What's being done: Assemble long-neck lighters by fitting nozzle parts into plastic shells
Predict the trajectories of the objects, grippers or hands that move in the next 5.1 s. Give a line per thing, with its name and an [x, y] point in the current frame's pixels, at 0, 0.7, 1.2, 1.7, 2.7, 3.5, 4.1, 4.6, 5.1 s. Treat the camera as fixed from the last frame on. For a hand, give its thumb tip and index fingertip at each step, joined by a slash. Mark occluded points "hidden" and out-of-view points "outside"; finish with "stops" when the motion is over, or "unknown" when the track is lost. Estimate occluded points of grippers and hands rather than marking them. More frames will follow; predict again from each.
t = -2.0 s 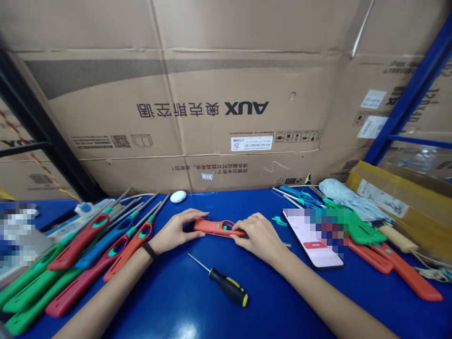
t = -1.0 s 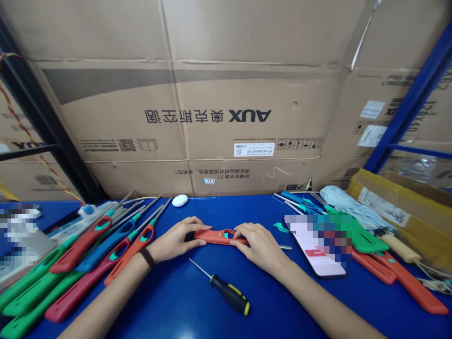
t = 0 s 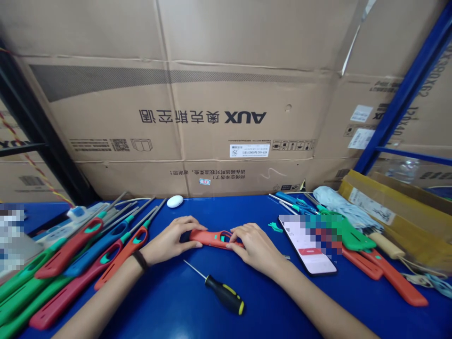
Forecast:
orange long-neck lighter: [223, 240] [222, 237] [221, 237] [220, 236] [243, 229] [236, 224] [234, 226] [231, 216] [237, 224]
left hand: [202, 244]/[207, 231] [203, 243]/[209, 231] [203, 244]/[208, 231] [207, 240]/[210, 231] [227, 242]/[226, 255] [225, 240]/[222, 258] [223, 243]/[218, 258] [220, 239]/[211, 248] [223, 240]/[217, 253]
right hand: [230, 244]/[231, 245] [229, 242]/[231, 241] [228, 240]/[230, 240] [228, 241]/[226, 235] [225, 227]/[235, 247] [239, 213]/[243, 232] [243, 210]/[244, 226] [259, 198]/[255, 194] [254, 203]/[251, 203]

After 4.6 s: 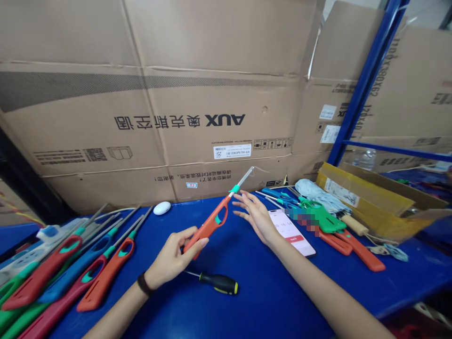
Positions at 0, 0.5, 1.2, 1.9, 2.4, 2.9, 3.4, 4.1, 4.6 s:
orange long-neck lighter: [218, 216] [225, 223] [220, 226] [203, 223] [197, 244] [196, 244] [186, 223] [193, 262] [194, 264]
black and yellow screwdriver: [213, 281] [213, 281] [213, 281] [213, 281] [206, 268] [232, 216] [230, 225] [288, 199] [267, 211]
left hand: [209, 239]/[201, 250] [212, 240]/[208, 254] [208, 245]/[195, 259] [190, 225]/[181, 246] [182, 243]/[175, 246] [168, 250]/[172, 235] [166, 230]/[166, 223] [178, 257]/[180, 254] [200, 200]/[199, 198]
right hand: [243, 196]/[240, 193] [239, 201]/[237, 201] [232, 208]/[234, 213] [216, 232]/[218, 234] [214, 277]/[215, 261] [238, 206]/[235, 202] [233, 210]/[228, 207] [293, 179]/[279, 179] [267, 190]/[255, 193]

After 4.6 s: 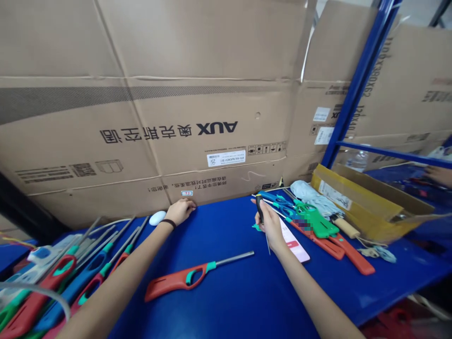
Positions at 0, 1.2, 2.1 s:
black and yellow screwdriver: [263, 220] [248, 236] [249, 236]
left hand: [197, 207]/[195, 205] [145, 288]/[149, 283] [147, 299]/[153, 292]
right hand: [263, 200]/[251, 201] [241, 217]/[235, 216] [242, 217]/[236, 217]

